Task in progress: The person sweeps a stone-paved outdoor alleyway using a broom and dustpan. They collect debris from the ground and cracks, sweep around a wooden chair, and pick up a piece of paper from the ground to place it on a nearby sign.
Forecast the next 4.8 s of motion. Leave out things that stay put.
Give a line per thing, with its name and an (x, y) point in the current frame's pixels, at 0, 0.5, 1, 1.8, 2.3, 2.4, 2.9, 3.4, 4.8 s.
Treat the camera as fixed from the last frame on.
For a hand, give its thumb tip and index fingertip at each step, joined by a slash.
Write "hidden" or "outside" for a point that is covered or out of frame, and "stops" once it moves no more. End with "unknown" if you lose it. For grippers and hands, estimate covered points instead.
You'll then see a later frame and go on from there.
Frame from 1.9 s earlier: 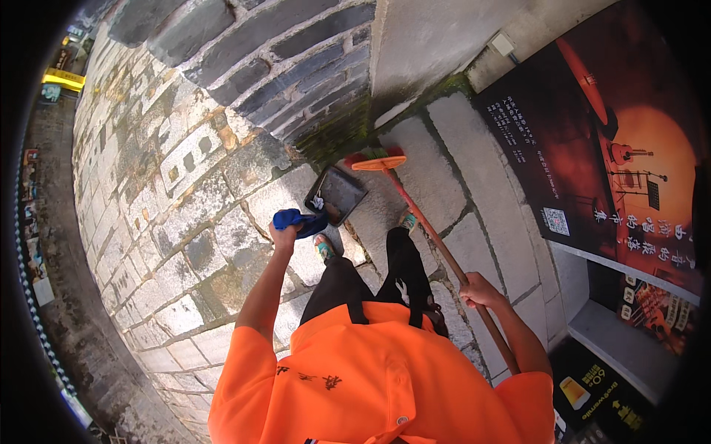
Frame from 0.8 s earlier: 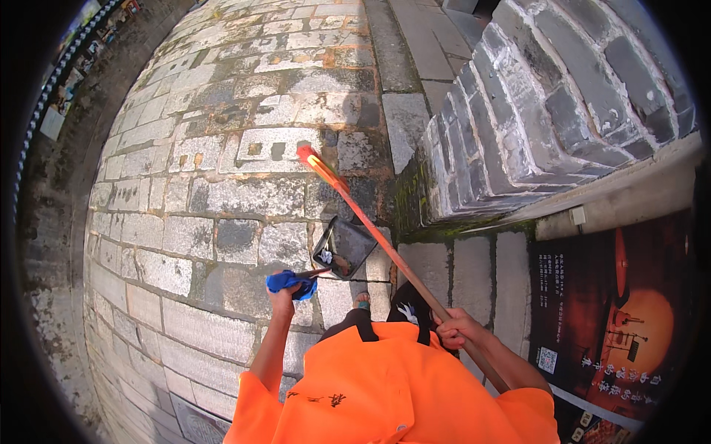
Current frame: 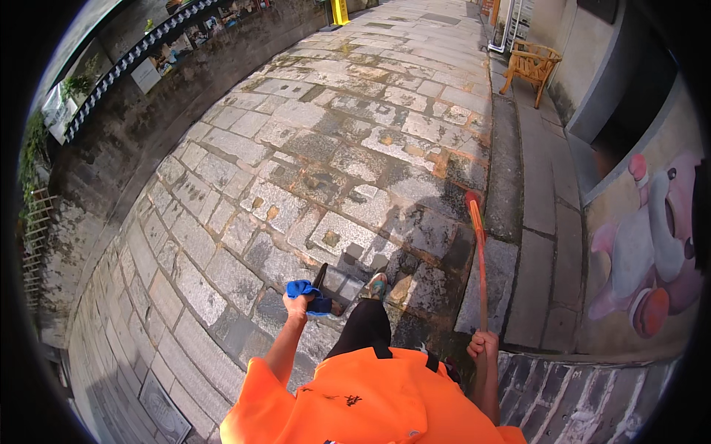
orange broom with wooden handle: (482, 266) (507, 242) (508, 171) (514, 148) (530, 155) (538, 160) (566, 166) (598, 221) (604, 314)
black long-handled dustpan with blue cloth on its grip: (338, 289) (386, 196) (430, 142) (461, 97) (490, 94) (498, 97) (535, 133) (584, 186) (609, 256)
left hand: (311, 295)/(303, 287) (346, 190)/(342, 182) (390, 112)/(392, 111) (437, 74)/(438, 74) (469, 72)/(471, 70) (476, 71)/(477, 71) (520, 99)/(522, 96) (573, 138)/(575, 136) (614, 207)/(617, 206)
right hand: (479, 330)/(480, 332) (500, 242)/(502, 246) (508, 165)/(507, 167) (516, 149)/(515, 146) (518, 151)/(518, 151) (522, 157)/(522, 156) (554, 168)/(553, 171) (590, 221)/(590, 223) (597, 305)/(595, 308)

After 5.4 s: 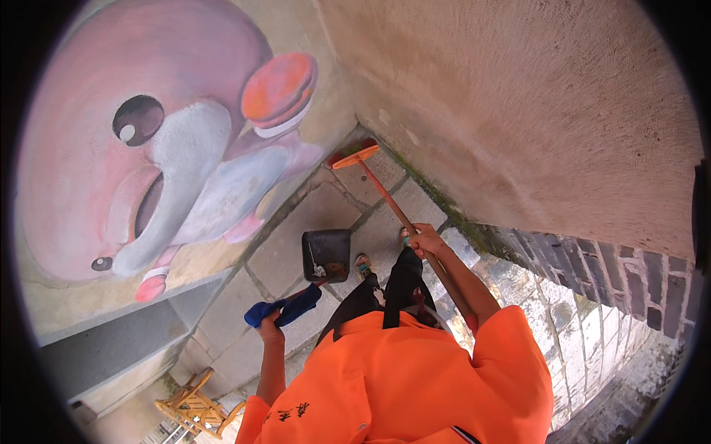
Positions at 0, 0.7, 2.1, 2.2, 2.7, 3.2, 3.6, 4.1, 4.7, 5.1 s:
orange broom with wooden handle: (398, 211) (407, 225) (457, 277) (459, 284) (445, 285) (397, 249) (372, 250) (435, 278) (378, 241) (453, 306)
black long-handled dustpan with blue cloth on its grip: (327, 255) (327, 262) (388, 203) (392, 198) (403, 177) (397, 174) (392, 171) (382, 163) (378, 157) (372, 161)
left hand: (278, 313)/(268, 308) (278, 308)/(270, 302) (345, 219)/(343, 202) (352, 212)/(353, 196) (377, 179)/(383, 168) (371, 172)/(378, 163) (362, 169)/(369, 161) (350, 154)/(356, 145) (343, 149)/(349, 138) (329, 145)/(332, 134)
right hand: (414, 245)/(410, 234) (418, 264)/(417, 252) (450, 349)/(447, 344) (447, 356)/(446, 352) (421, 305)/(420, 309) (363, 315)/(363, 318) (337, 297)/(335, 301) (403, 297)/(402, 302) (350, 309)/(350, 311) (433, 315)/(433, 318)

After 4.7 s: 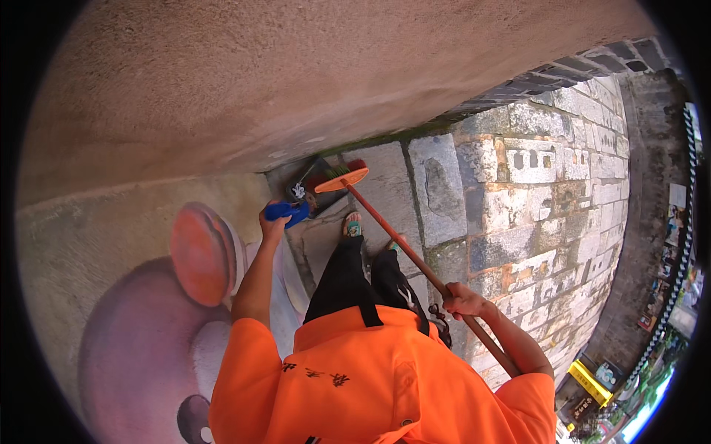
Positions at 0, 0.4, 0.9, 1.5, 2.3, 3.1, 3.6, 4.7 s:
orange broom with wooden handle: (400, 241) (491, 206) (393, 228) (405, 221) (332, 259) (321, 273) (349, 273) (371, 313)
black long-handled dustpan with blue cloth on its grip: (315, 185) (316, 194) (306, 190) (300, 206) (321, 302) (327, 329) (320, 329) (327, 327)
left hand: (289, 215)/(282, 204) (279, 228)/(270, 219) (282, 222)/(273, 214) (293, 249)/(281, 242) (342, 346)/(327, 347) (347, 364)/(334, 364) (340, 362)/(329, 362) (330, 355)/(320, 357)
right hand: (445, 301)/(446, 301) (487, 226)/(490, 229) (410, 274)/(415, 278) (434, 260)/(441, 260) (320, 260)/(324, 262) (321, 282)/(325, 283) (364, 285)/(368, 285) (411, 318)/(412, 313)

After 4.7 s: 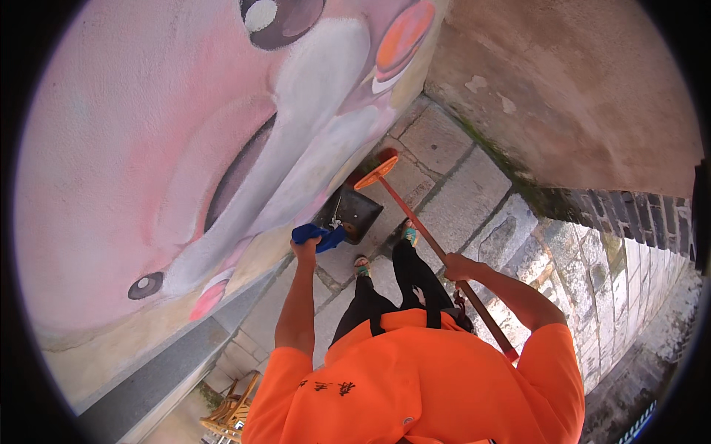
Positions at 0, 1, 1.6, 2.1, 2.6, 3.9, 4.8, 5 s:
orange broom with wooden handle: (424, 233) (357, 304) (444, 235) (437, 239) (327, 311) (361, 289) (242, 382) (227, 398)
black long-handled dustpan with blue cloth on its grip: (350, 214) (309, 271) (305, 287) (297, 298) (279, 304) (281, 378) (292, 418) (290, 415)
left hand: (319, 237)/(306, 230) (289, 293)/(279, 286) (284, 321)/(273, 314) (277, 339)/(267, 334) (270, 325)/(258, 321) (295, 406)/(288, 406) (314, 432)/(313, 434) (315, 434)/(316, 436)
right hand: (450, 271)/(453, 269) (406, 339)/(411, 337) (449, 254)/(453, 256) (445, 266)/(448, 269) (354, 341)/(357, 339) (380, 295)/(385, 294) (243, 382)/(241, 383) (228, 399)/(225, 398)

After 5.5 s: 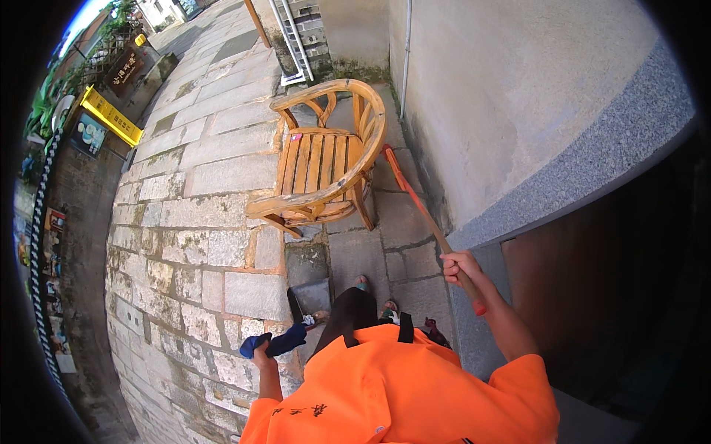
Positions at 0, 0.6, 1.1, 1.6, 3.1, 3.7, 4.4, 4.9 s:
orange broom with wooden handle: (431, 222) (382, 82) (322, 66) (344, 77) (420, 166) (423, 201) (447, 276) (437, 284)
black long-handled dustpan with blue cloth on its grip: (310, 303) (312, 258) (312, 246) (325, 225) (311, 267) (315, 270) (364, 273) (372, 265)
left hand: (266, 342)/(261, 338) (279, 315)/(276, 313) (293, 282)/(289, 283) (292, 252)/(290, 256) (264, 313)/(264, 311) (266, 313)/(265, 307) (304, 294)/(298, 284) (328, 280)/(325, 268)
right hand: (444, 253)/(452, 259) (404, 93)/(409, 93) (330, 72)/(333, 72) (359, 83)/(357, 81) (434, 195)/(435, 187) (430, 220)/(431, 209) (454, 319)/(455, 300) (441, 339)/(444, 325)

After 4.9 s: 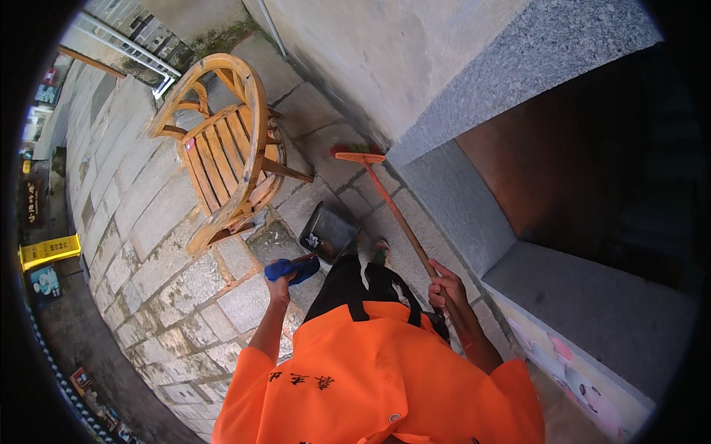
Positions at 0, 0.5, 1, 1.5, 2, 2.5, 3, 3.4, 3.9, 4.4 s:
orange broom with wooden handle: (402, 222) (421, 272) (405, 257) (439, 295) (446, 351) (392, 265) (416, 306) (432, 315) (374, 264) (377, 292)
black long-handled dustpan with blue cloth on its grip: (328, 232) (354, 224) (354, 241) (377, 234) (386, 193) (389, 179) (388, 184) (386, 176) (382, 176) (368, 187)
left hand: (296, 273)/(286, 262) (300, 251)/(295, 239) (293, 261)/(287, 245) (322, 238)/(321, 223) (352, 192)/(356, 180) (357, 174)/(361, 164) (352, 163)/(357, 151) (350, 155)/(353, 141) (348, 151)/(350, 136) (335, 156)/(340, 150)
right hand: (434, 278)/(431, 260) (420, 298)/(419, 299) (405, 281)/(408, 284) (436, 350)/(432, 344) (428, 363)/(429, 372) (351, 316)/(353, 320) (382, 358)/(387, 365) (410, 323)/(407, 329) (350, 315)/(352, 320) (345, 308)/(352, 306)

